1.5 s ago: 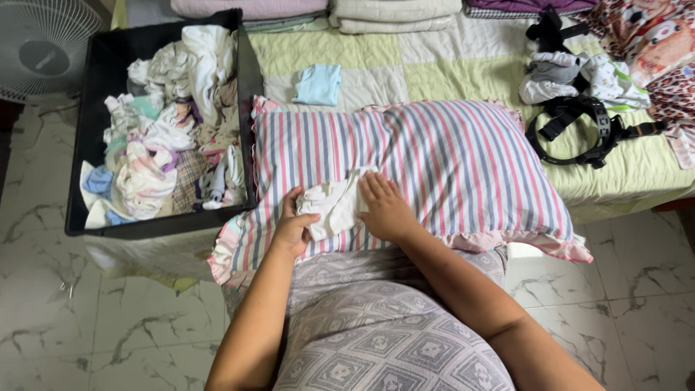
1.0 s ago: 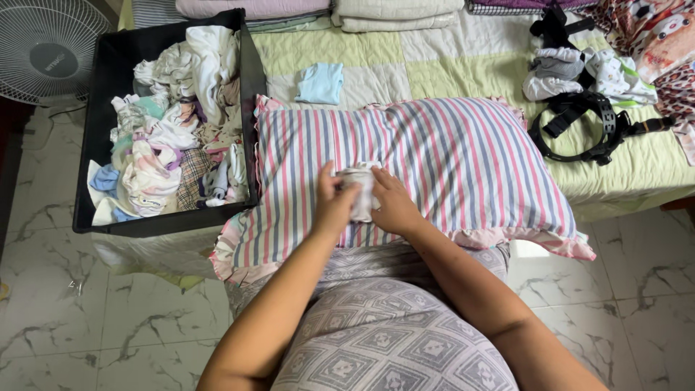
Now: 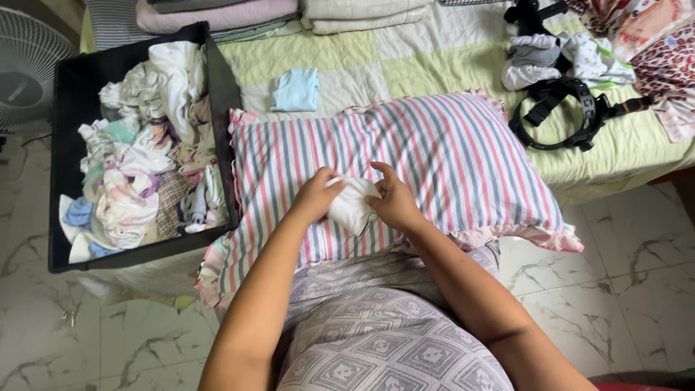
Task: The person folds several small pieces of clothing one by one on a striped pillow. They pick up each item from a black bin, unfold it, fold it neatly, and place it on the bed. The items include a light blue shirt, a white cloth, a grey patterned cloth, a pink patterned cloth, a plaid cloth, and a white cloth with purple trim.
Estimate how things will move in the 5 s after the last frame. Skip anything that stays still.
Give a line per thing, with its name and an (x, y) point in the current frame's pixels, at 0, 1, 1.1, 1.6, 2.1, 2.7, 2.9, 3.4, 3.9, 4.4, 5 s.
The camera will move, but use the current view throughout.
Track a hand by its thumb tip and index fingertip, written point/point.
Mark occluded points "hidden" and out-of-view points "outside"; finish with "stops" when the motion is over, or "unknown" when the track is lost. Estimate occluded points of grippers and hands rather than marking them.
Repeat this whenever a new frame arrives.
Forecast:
small white garment: (352, 203) (334, 214) (331, 214) (344, 179) (312, 46) (293, 82) stops
grey patterned onesie with navy trim: (192, 205) (192, 205) (192, 205) (192, 205) (192, 205) (192, 205) (192, 205) (201, 188) (306, 177) (360, 207) (351, 199)
left hand: (346, 182)/(336, 174) (308, 196)/(308, 202) (314, 194)/(316, 197) (322, 187)/(315, 167) (311, 175)/(297, 155) (306, 174)/(293, 155) (304, 172)/(291, 152) (204, 193)/(201, 198) (284, 172)/(295, 169) (302, 211)/(299, 181) (314, 210)/(295, 213)
right hand: (366, 201)/(372, 163) (348, 243)/(362, 195) (333, 242)/(344, 192) (346, 190)/(351, 174) (310, 56)/(309, 40) (292, 110)/(294, 90) (322, 120)/(329, 105) (353, 184)/(355, 157) (339, 217)/(329, 182) (398, 170)/(394, 160) (416, 217)/(424, 200)

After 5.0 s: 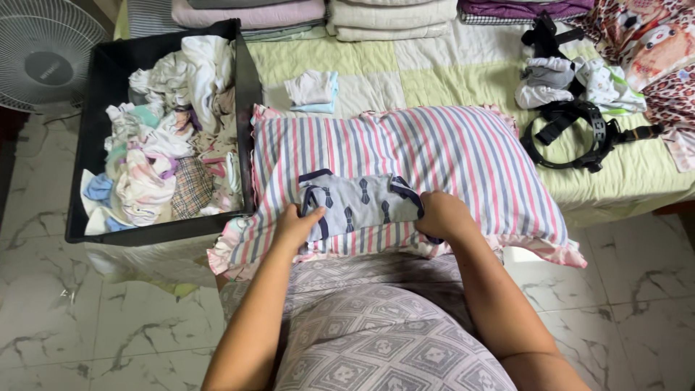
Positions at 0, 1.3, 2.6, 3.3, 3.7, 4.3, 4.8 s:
left hand: (322, 212)/(303, 213) (309, 211)/(301, 199) (351, 209)/(354, 199) (357, 214)/(336, 188) (355, 219)/(334, 185) (351, 204)/(336, 189) (358, 181)/(361, 166)
right hand: (420, 225)/(428, 209) (431, 204)/(453, 190) (410, 190)/(412, 183) (382, 201)/(387, 192) (393, 171)/(395, 169) (360, 227)/(379, 184) (370, 185)/(357, 184)

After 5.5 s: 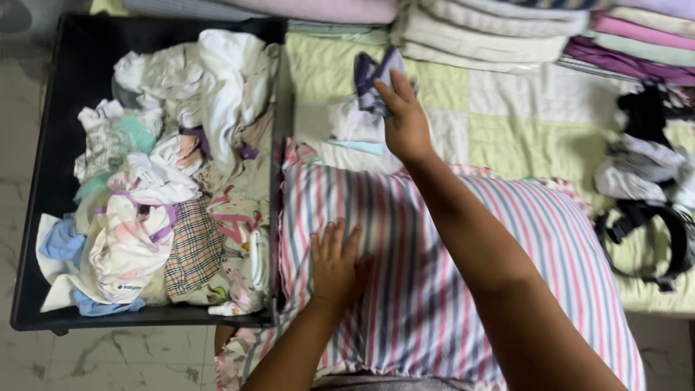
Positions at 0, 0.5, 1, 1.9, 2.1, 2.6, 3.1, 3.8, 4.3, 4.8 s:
grey patterned onesie with navy trim: (376, 81) (344, 111) (359, 112) stops
white printed onesie with pink trim: (235, 225) (235, 225) (235, 225) (232, 224) (241, 223) (360, 380) (447, 376) (413, 320) stops
left hand: (370, 256)/(355, 227) (366, 250)/(353, 224) (304, 219)/(292, 204) (244, 227)/(237, 208) (238, 223)/(233, 217) (364, 333)/(361, 311) (373, 370)/(383, 329) (337, 325)/(316, 268) (327, 321)/(304, 273) (320, 334)/(286, 291)
right hand: (395, 115)/(379, 84) (354, 154)/(338, 122) (404, 261)/(413, 230) (427, 325)/(436, 288) (428, 333)/(437, 294) (383, 361)/(409, 289) (531, 336)/(541, 310) (512, 311)/(524, 304) (524, 322)/(540, 301) (473, 349)/(467, 316)

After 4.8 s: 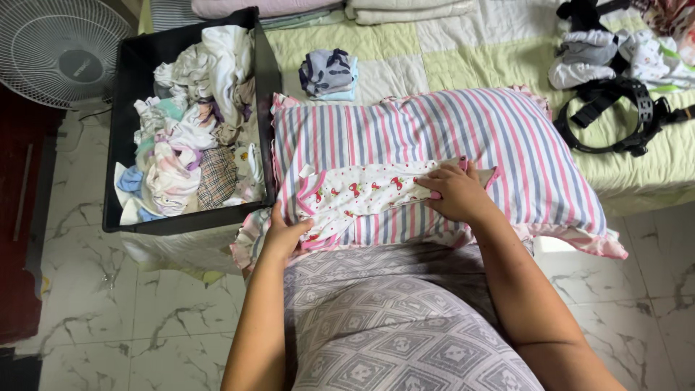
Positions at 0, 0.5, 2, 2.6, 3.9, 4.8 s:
white printed onesie with pink trim: (371, 191) (375, 188) (340, 204) (345, 199) (391, 184) (390, 199)
left hand: (310, 225)/(283, 204) (298, 200)/(306, 201) (313, 223)/(308, 203) (315, 223)/(306, 202) (410, 188)/(398, 169) (378, 197)/(368, 174)
right hand: (427, 205)/(418, 182) (437, 206)/(430, 173) (374, 206)/(370, 176) (375, 192)/(371, 179) (431, 161)/(424, 155) (402, 201)/(398, 170)

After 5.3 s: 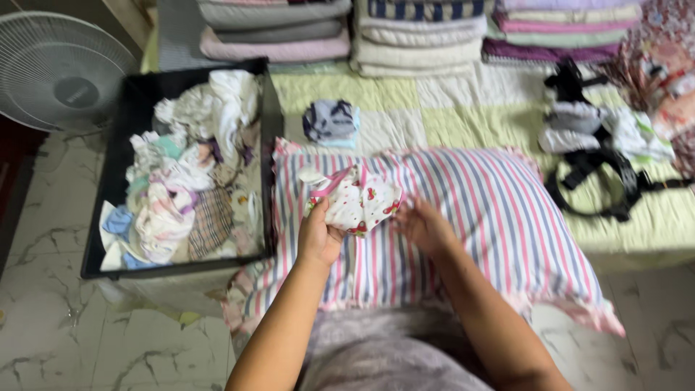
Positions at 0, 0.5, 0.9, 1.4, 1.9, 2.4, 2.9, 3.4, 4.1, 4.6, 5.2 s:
white printed onesie with pink trim: (356, 202) (333, 112) (328, 127) stops
beige plaid garment: (212, 220) (212, 220) (212, 220) (212, 220) (212, 220) (212, 222) (202, 223) (328, 277) (353, 264) (347, 283) (381, 293)
left hand: (324, 200)/(338, 193) (317, 129)/(319, 122) (316, 143)/(290, 146) (352, 118)/(339, 106) (325, 136)/(306, 115) (223, 240)/(224, 226) (186, 215)/(188, 213) (297, 218)/(299, 210) (335, 257)/(336, 232) (322, 260)/(327, 238) (386, 292)/(372, 256)
right hand: (416, 199)/(405, 194) (410, 221)/(399, 215) (407, 221)/(395, 216) (410, 223)/(399, 217) (409, 225)/(395, 221) (418, 222)/(407, 219) (416, 234)/(409, 226) (350, 295)/(354, 223) (379, 297)/(378, 250) (400, 302)/(384, 257) (398, 263)/(380, 261)

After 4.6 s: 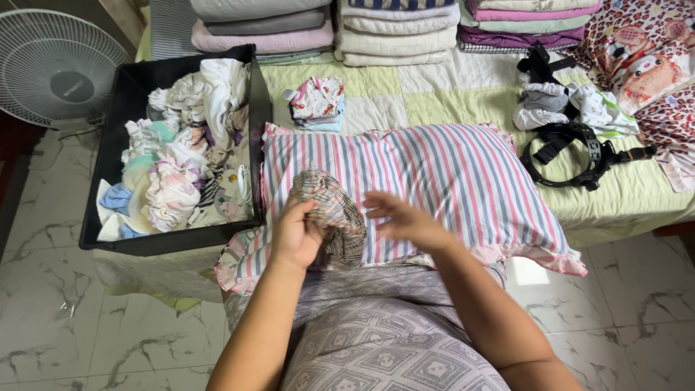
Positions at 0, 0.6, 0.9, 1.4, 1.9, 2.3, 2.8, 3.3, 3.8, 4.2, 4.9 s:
beige plaid garment: (331, 215) (362, 225) (369, 209) (338, 229) (370, 224) (367, 220) (348, 151) (341, 235) (347, 214) (329, 98) (343, 194)
left hand: (310, 202)/(314, 185) (367, 230)/(355, 202) (304, 217)/(303, 206) (327, 245)/(290, 209) (300, 223)/(288, 210) (325, 230)/(325, 217) (256, 136)/(258, 113) (305, 299)/(304, 254) (287, 237)/(301, 219) (211, 81)/(210, 73) (287, 265)/(293, 256)
right hand: (379, 231)/(365, 199) (378, 204)/(362, 205) (430, 174)/(419, 164) (364, 249)/(363, 201) (460, 202)/(477, 164) (437, 194)/(437, 189) (460, 122)/(455, 110) (428, 255)/(417, 238) (432, 224)/(426, 214) (434, 64)/(430, 52) (427, 216)/(426, 211)

